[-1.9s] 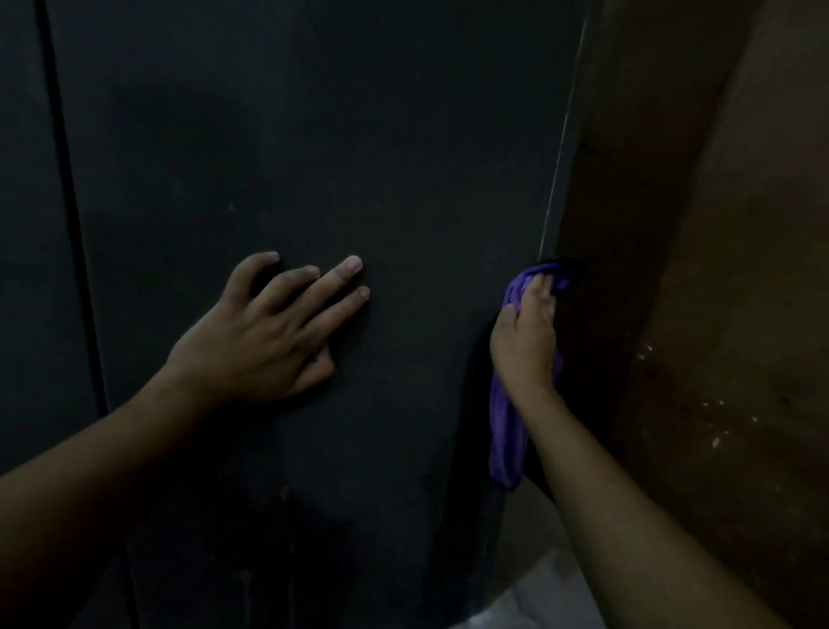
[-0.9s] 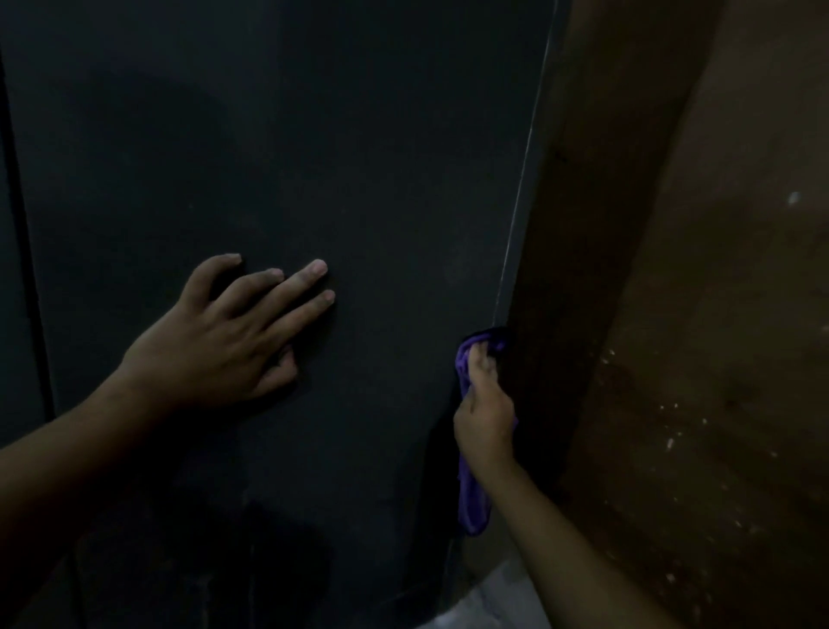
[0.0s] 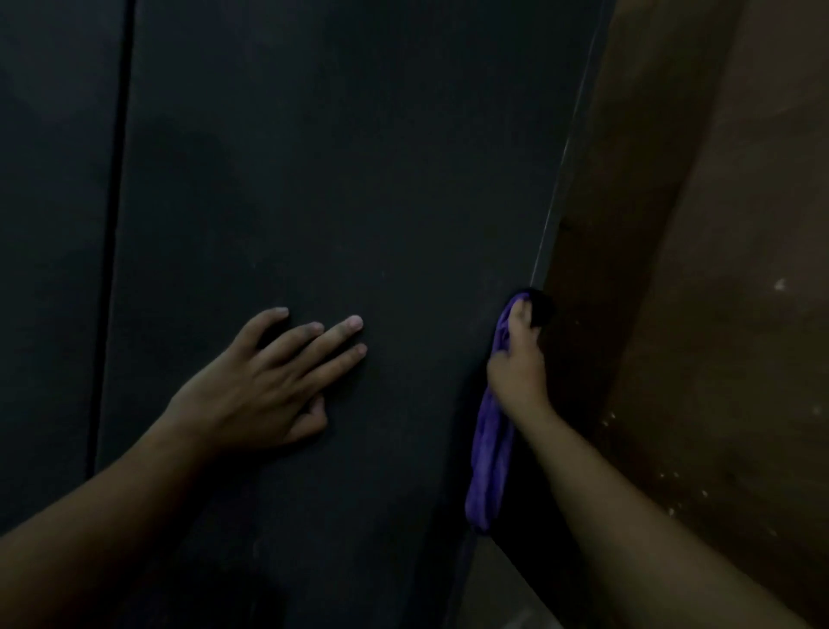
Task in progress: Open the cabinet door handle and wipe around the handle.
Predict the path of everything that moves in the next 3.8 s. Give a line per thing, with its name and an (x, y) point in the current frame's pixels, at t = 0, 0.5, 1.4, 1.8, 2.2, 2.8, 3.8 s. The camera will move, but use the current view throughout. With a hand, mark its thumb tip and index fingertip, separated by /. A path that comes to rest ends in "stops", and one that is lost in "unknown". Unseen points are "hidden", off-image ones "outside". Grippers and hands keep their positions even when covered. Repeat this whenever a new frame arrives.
purple and gray cleaning cloth: (500, 402) (488, 437) (487, 355) (303, 346) (275, 348) (296, 329) (208, 497)
left hand: (322, 390)/(349, 329) (322, 381)/(347, 318) (295, 358)/(326, 298) (164, 228)/(186, 173) (81, 214)/(92, 141) (96, 241)/(104, 152) (87, 337)/(91, 265)
right hand: (506, 359)/(522, 300) (493, 405)/(510, 338) (426, 314)/(459, 252) (254, 398)/(222, 316) (225, 291)/(203, 230) (239, 268)/(253, 201) (160, 475)/(120, 428)

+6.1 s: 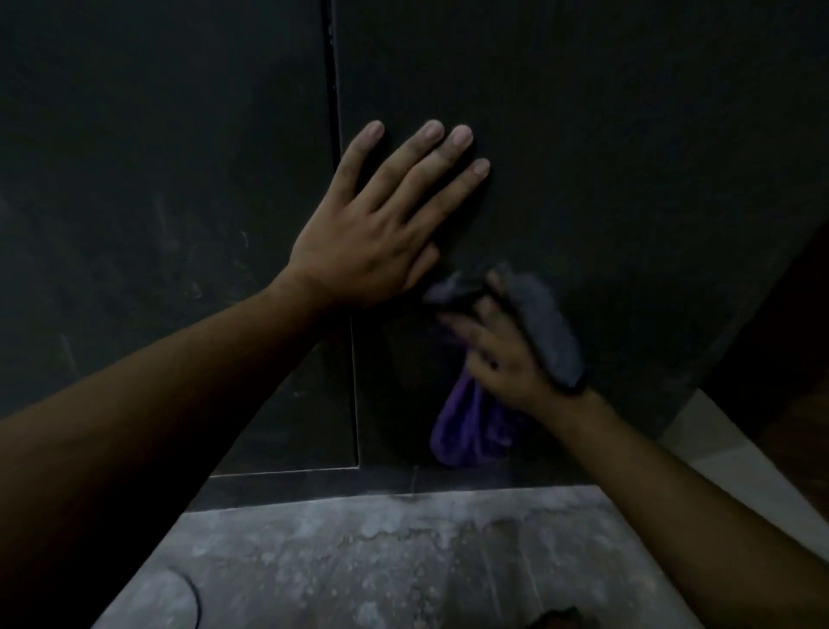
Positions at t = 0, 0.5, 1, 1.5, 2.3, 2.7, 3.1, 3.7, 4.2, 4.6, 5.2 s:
purple and gray cleaning cloth: (503, 366) (547, 405) (655, 377) (680, 356) (731, 358) (600, 461) (517, 471) (507, 407) (384, 204) outside (230, 25)
left hand: (435, 227)/(469, 151) (436, 228)/(471, 148) (515, 248)/(556, 175) (524, 260)/(565, 186) (526, 257)/(561, 184) (527, 269)/(563, 195) (531, 260)/(561, 190) (523, 270)/(563, 200) (268, 83)/(312, 20) outside outside
right hand: (466, 320)/(454, 286) (546, 353)/(584, 325) (669, 317)/(714, 288) (693, 284)/(763, 252) (680, 314)/(775, 275) (572, 419)/(641, 406) (415, 457)/(471, 392) (452, 387)/(429, 351) (371, 99)/(331, 19) outside outside

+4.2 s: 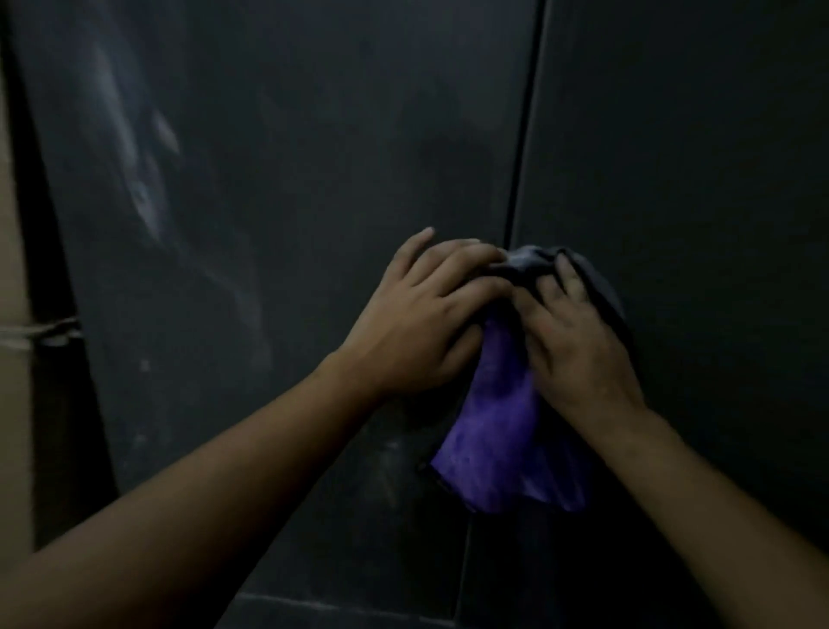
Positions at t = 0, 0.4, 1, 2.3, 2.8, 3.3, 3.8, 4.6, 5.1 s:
purple and gray cleaning cloth: (528, 389) (463, 212) (451, 285) (124, 157) (107, 186) (92, 105) (118, 152) (213, 93) (309, 105)
left hand: (472, 320)/(500, 285) (250, 134)/(232, 43) (249, 152)/(231, 49) (96, 56)/outside (113, 110)/(100, 26) outside (192, 146)/(224, 93) (331, 23)/(311, 1) (376, 98)/(402, 43)
right hand: (525, 320)/(502, 274) (413, 94)/(404, 41) (405, 201)/(399, 149) (244, 147)/(177, 87) (248, 181)/(220, 117) (251, 188)/(219, 119) (268, 187)/(241, 146) (501, 161)/(457, 92) (507, 157)/(474, 105)

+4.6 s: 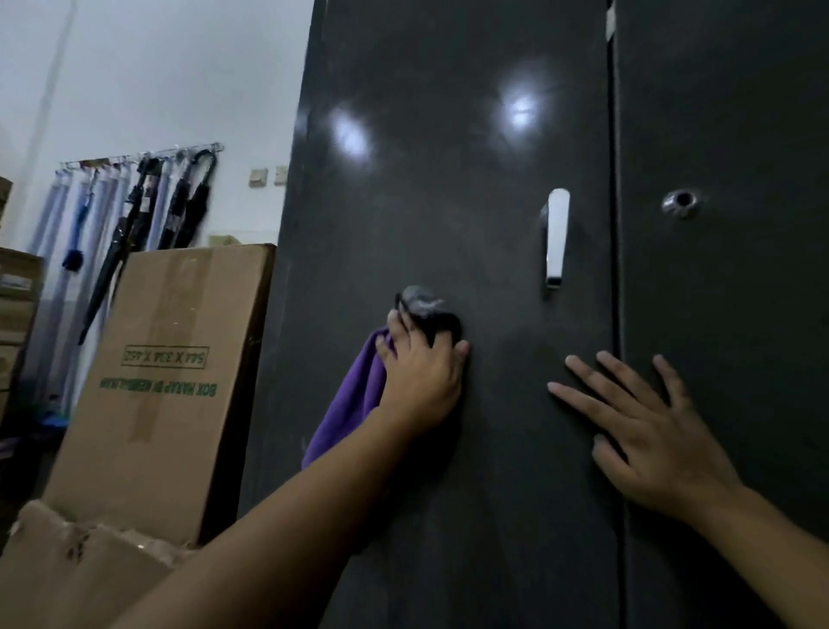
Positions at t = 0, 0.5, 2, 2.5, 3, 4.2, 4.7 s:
purple and gray cleaning cloth: (378, 383) (442, 389) (418, 446) (424, 562) (298, 456) (294, 604) (290, 555)
left hand: (462, 342)/(446, 321) (492, 383)/(510, 346) (468, 409)/(468, 379) (466, 572)/(498, 560) (305, 387)/(312, 362) (327, 566)/(336, 544) (340, 513)/(347, 476)
right hand: (604, 439)/(557, 382) (609, 437)/(572, 391) (603, 431)/(589, 372) (608, 436)/(589, 378) (474, 481)/(442, 425) (405, 493)/(385, 441) (406, 494)/(384, 444)

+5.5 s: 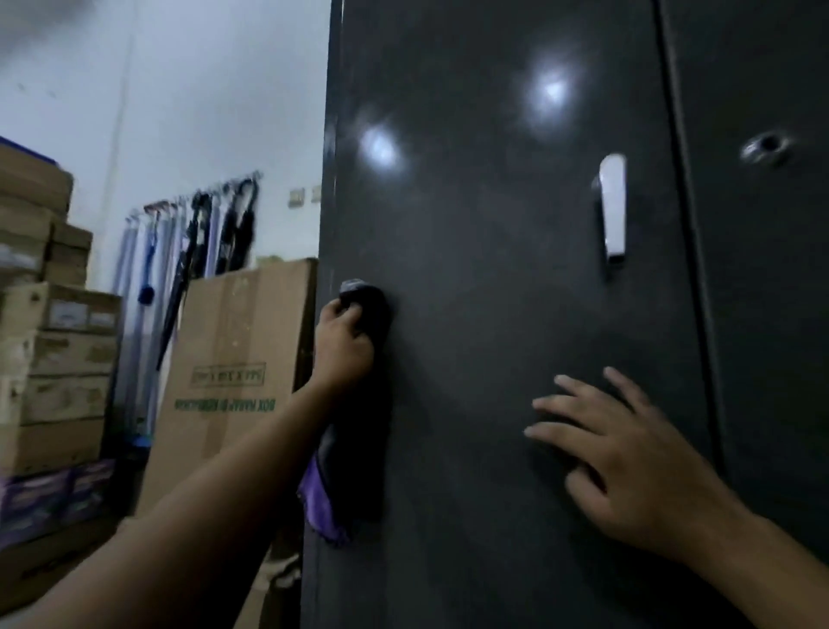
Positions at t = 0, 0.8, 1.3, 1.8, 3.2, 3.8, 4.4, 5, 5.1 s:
purple and gray cleaning cloth: (347, 415) (523, 379) (567, 365) (546, 464) outside outside outside outside outside
left hand: (354, 338)/(359, 326) (580, 317)/(607, 279) (621, 309)/(642, 267) (586, 477)/(625, 453) outside outside outside outside/(457, 616) outside
right hand: (577, 475)/(531, 437) (688, 470)/(634, 414) (724, 445)/(683, 388) (719, 450)/(686, 389) outside/(592, 581) outside/(592, 582) outside/(594, 584) stops

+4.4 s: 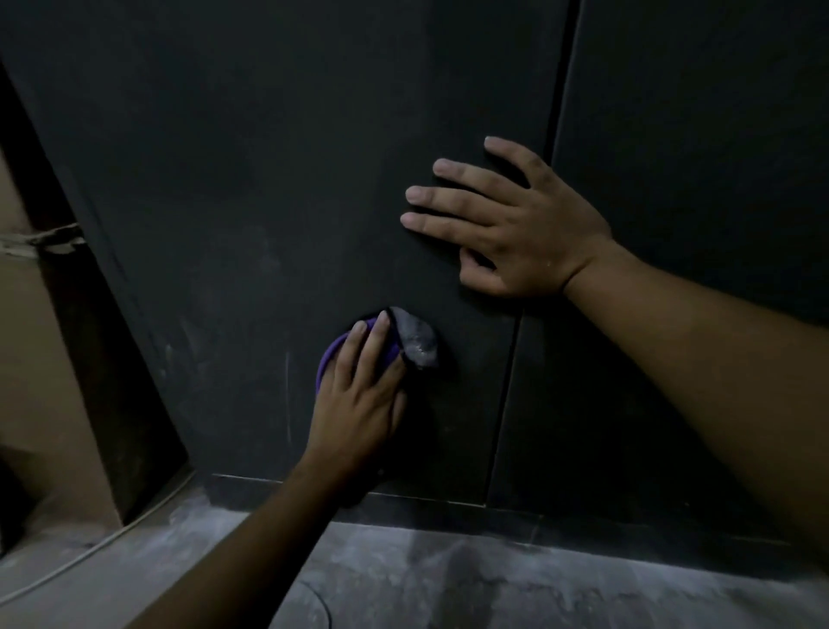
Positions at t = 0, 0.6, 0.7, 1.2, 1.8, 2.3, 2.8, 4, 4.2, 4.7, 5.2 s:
purple and gray cleaning cloth: (370, 370) (222, 313) (242, 349) (168, 275) (183, 401) (135, 349) (220, 412) (197, 404) (203, 374) (263, 353) (378, 296)
left hand: (401, 384)/(401, 348) (285, 295)/(285, 260) (295, 327)/(299, 295) (179, 227)/(175, 184) (206, 345)/(204, 339) (169, 286)/(167, 279) (169, 318)/(187, 323) (260, 369)/(224, 333) (245, 340)/(217, 305) (327, 363)/(330, 314) (371, 212)/(377, 153)
right hand: (458, 241)/(413, 195) (455, 242)/(409, 195) (455, 242)/(409, 194) (400, 250)/(370, 214) (300, 272)/(272, 231) (302, 270)/(272, 229) (301, 272)/(270, 229) (302, 270)/(274, 231) (299, 271)/(272, 231) (313, 275)/(286, 255) (331, 411)/(341, 329)

